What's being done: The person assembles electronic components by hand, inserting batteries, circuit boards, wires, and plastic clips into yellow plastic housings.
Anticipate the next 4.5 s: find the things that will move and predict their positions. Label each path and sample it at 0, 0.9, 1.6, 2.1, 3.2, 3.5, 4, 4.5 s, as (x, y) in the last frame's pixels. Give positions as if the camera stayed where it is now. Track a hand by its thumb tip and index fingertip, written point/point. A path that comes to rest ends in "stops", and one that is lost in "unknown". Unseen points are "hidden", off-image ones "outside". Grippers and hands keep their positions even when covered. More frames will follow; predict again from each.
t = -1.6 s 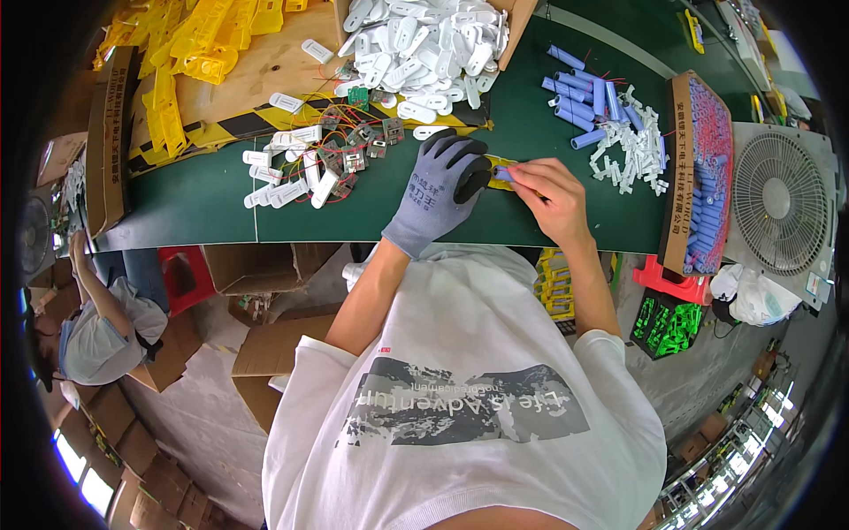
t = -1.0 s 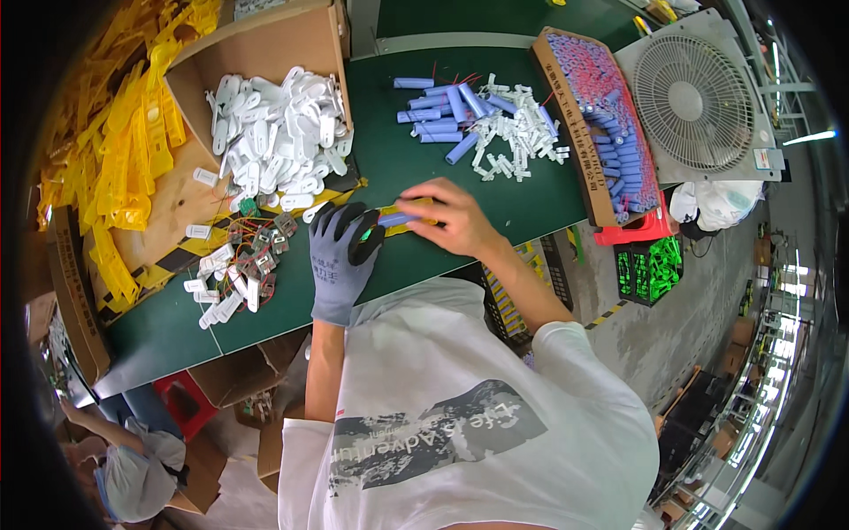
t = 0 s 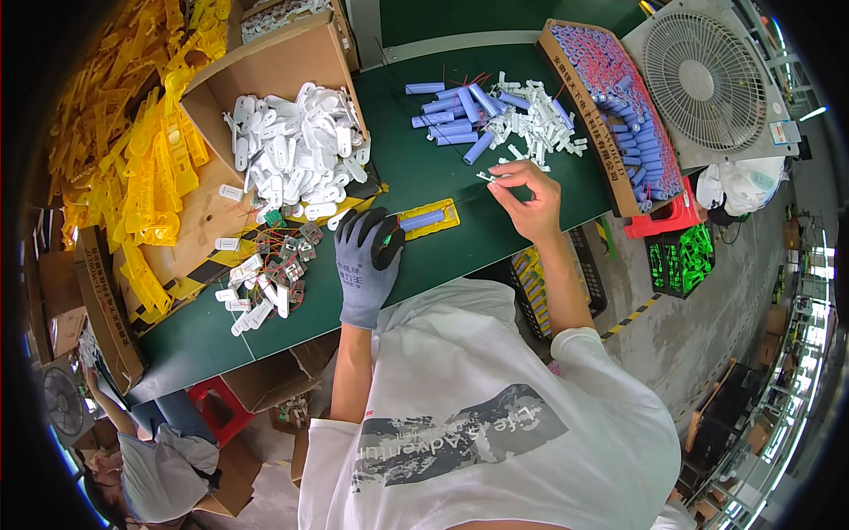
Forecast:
yellow plastic housing: (419, 221) (421, 224) (441, 190) outside outside stops
purple cylindrical battery: (422, 220) (422, 220) (467, 192) outside outside stops
small white plastic clip: (488, 176) (454, 208) hidden hidden hidden hidden hidden hidden
right hand: (493, 182)/(501, 182) (458, 207)/(455, 195) (484, 217)/(489, 181) (444, 2)/outside (760, 353)/(411, 401) (734, 401)/outside outside unknown

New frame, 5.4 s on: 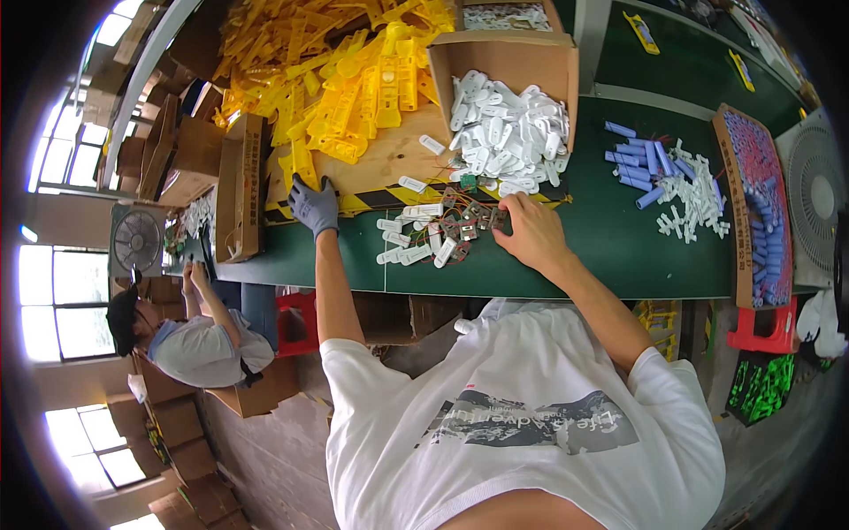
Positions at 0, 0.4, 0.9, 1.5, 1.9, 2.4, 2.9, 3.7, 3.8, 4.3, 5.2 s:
yellow plastic housing: (304, 170) (341, 188) (343, 206) (371, 219) (373, 215) (547, 183) (580, 223) (576, 225) (581, 228) (579, 231) (571, 223)
green circuit board with wires and white tab: (500, 220) (541, 178) (655, 257) (698, 242) (648, 212) (596, 222) (583, 208) (579, 210) (585, 214) (581, 214) (570, 205)
left hand: (326, 180)/(294, 176) (354, 205)/(338, 191) (351, 226)/(332, 212) (359, 245)/(343, 223) (387, 250)/(376, 215) (543, 205)/(547, 171) (574, 217)/(584, 212) (569, 216)/(576, 214) (573, 219)/(578, 215) (572, 219)/(579, 218) (559, 209)/(571, 208)
right hand: (499, 228)/(506, 207) (529, 192)/(550, 167) (649, 261)/(657, 247) (690, 248)/(705, 224) (666, 223)/(644, 191) (610, 225)/(596, 209) (594, 210)/(584, 195) (598, 211)/(593, 201) (598, 214)/(593, 214) (595, 217)/(596, 222) (604, 269)/(609, 255)

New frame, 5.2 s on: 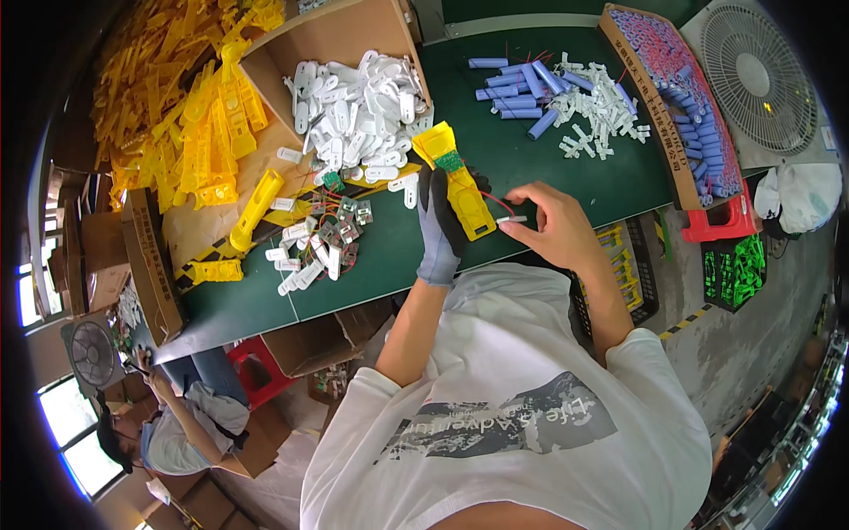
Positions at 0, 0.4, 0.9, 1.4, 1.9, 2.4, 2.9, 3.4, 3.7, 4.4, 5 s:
yellow plastic housing: (458, 182) (461, 179) (447, 183) (442, 181) (425, 209) (397, 225) (414, 217) (430, 215) stops
green circuit board with wires and white tab: (450, 163) (455, 161) (438, 164) (426, 169) (403, 190) (384, 209) (403, 198) (423, 197) stops
white oval plastic cover: hidden hidden hidden hidden hidden hidden (428, 165) (440, 192) (436, 191) (448, 188) (438, 193)
left hand: (439, 172)/(453, 165) (446, 169)/(456, 161) (428, 174)/(446, 165) (428, 186)/(431, 166) (407, 210)/(430, 195) (375, 221)/(354, 202) (400, 203)/(385, 182) (417, 207)/(411, 183) (424, 208)/(417, 185) (430, 207)/(423, 184) (432, 204)/(421, 189)
right hand: (511, 219)/(513, 201) (499, 238)/(497, 227) (480, 238)/(486, 234) (478, 228)/(469, 185) (463, 258)/(449, 209) (426, 169)/(435, 160) (442, 174)/(449, 176) (434, 212)/(442, 221) (433, 206)/(451, 222) (447, 204)/(440, 176) (443, 212)/(431, 183)

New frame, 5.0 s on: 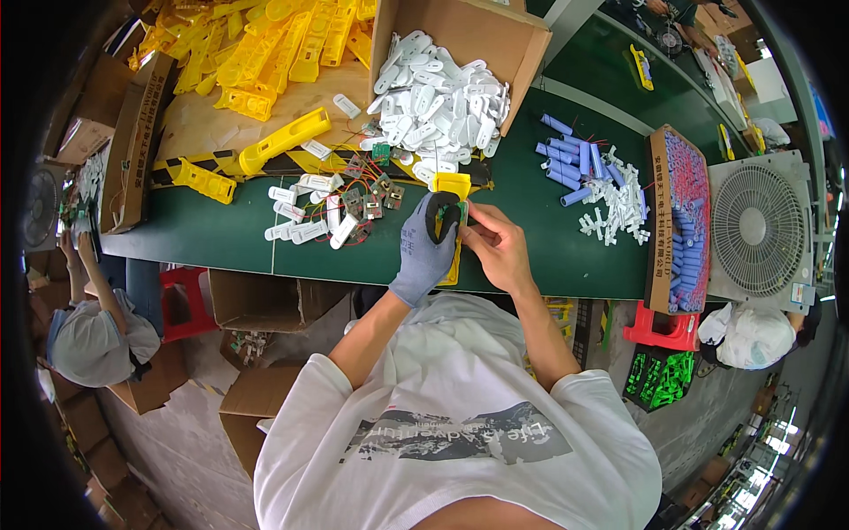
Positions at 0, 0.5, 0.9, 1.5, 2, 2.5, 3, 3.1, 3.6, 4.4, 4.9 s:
yellow plastic housing: (454, 229) (451, 230) (450, 231) (445, 232) (445, 225) (481, 227) (498, 244) (501, 244) (495, 235) stops
green circuit board with wires and white tab: (458, 212) (454, 211) (455, 208) (443, 206) (441, 198) (467, 214) hidden hidden hidden hidden hidden
purple cylindrical battery: (576, 196) (576, 196) (576, 196) (576, 196) (576, 196) (576, 196) (576, 196) (576, 196) (576, 196) (527, 236) (508, 236)
left hand: (457, 219)/(454, 201) (448, 218)/(450, 204) (452, 212)/(453, 198) (440, 216)/(447, 199) (438, 214)/(442, 182) (437, 217)/(390, 176) (479, 255)/(493, 237) (482, 253)/(494, 238) (466, 237)/(476, 222) (486, 234)/(488, 218) (481, 241)/(487, 223)
right hand: (462, 231)/(463, 201) (460, 231)/(462, 202) (462, 228)/(463, 204) (457, 226)/(463, 200) (452, 238)/(462, 195) (494, 260)/(512, 232) (506, 268)/(518, 234) (508, 267)/(519, 235) (533, 256)/(534, 235) (529, 248)/(527, 230) (518, 253)/(516, 230)

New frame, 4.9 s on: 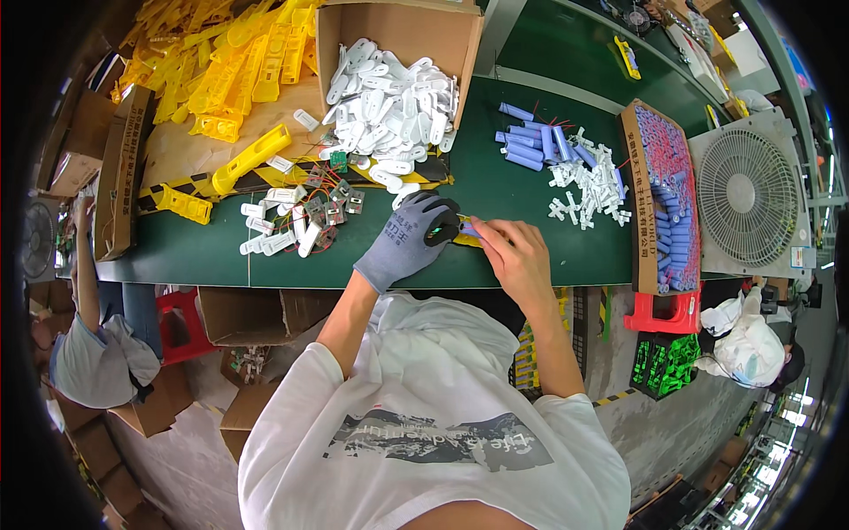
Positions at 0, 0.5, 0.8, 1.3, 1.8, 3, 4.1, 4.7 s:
small white plastic clip: hidden hidden hidden hidden hidden (534, 236) (502, 235) (501, 235)
right hand: (485, 246)/(480, 223) (442, 277)/(473, 224) (454, 271)/(473, 228) (455, 264)/(479, 222) (468, 266)/(477, 241) (545, 236)/(550, 228) (503, 237)/(507, 218) (499, 248)/(497, 224)

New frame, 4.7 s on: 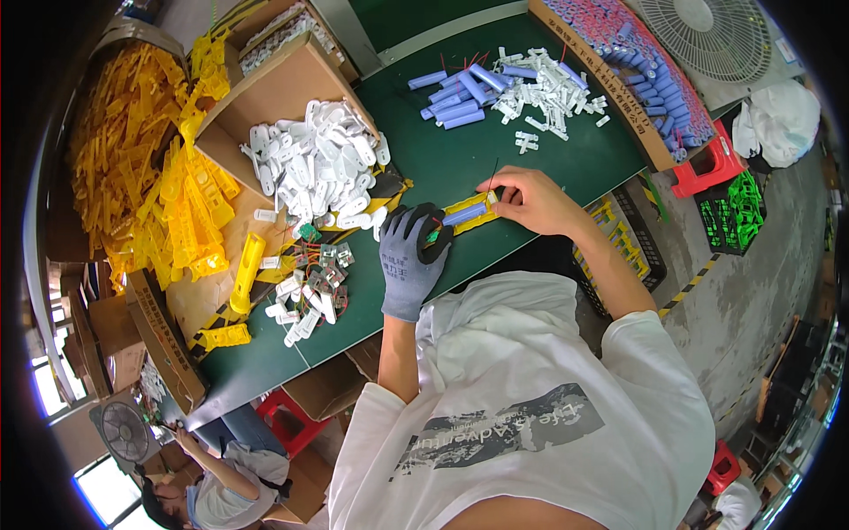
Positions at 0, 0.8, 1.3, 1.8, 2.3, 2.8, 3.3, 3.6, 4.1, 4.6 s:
yellow plastic housing: (459, 217) outside outside outside outside outside outside outside outside hidden
purple cylindrical battery: (466, 213) outside outside outside outside outside hidden hidden hidden hidden
yellow plastic housing: (247, 272) (247, 272) (247, 272) (247, 272) (247, 272) (235, 252) (355, 316) (352, 310) (372, 282) (387, 252)
green circuit board with wires and white tab: hidden hidden hidden hidden hidden hidden (345, 255) (338, 252) (352, 175) (368, 123)
left hand: (446, 235)/(438, 217) (466, 256)/(455, 222) (475, 257)/(459, 223) (488, 254)/(467, 222) (390, 258)/(370, 244) (249, 281)/(227, 279) (350, 347)/(338, 312) (336, 348)/(335, 301) (378, 324)/(362, 295) (391, 284)/(368, 257)
right hand: (499, 210)/(484, 190) (489, 22)/(503, 13) (414, 8)/outside (425, 11)/outside (467, 74)/(463, 68) (402, 240)/(387, 212) (355, 267)/(337, 244) (342, 263)/(322, 243) (354, 204)/(339, 166) (372, 146)/(367, 112)

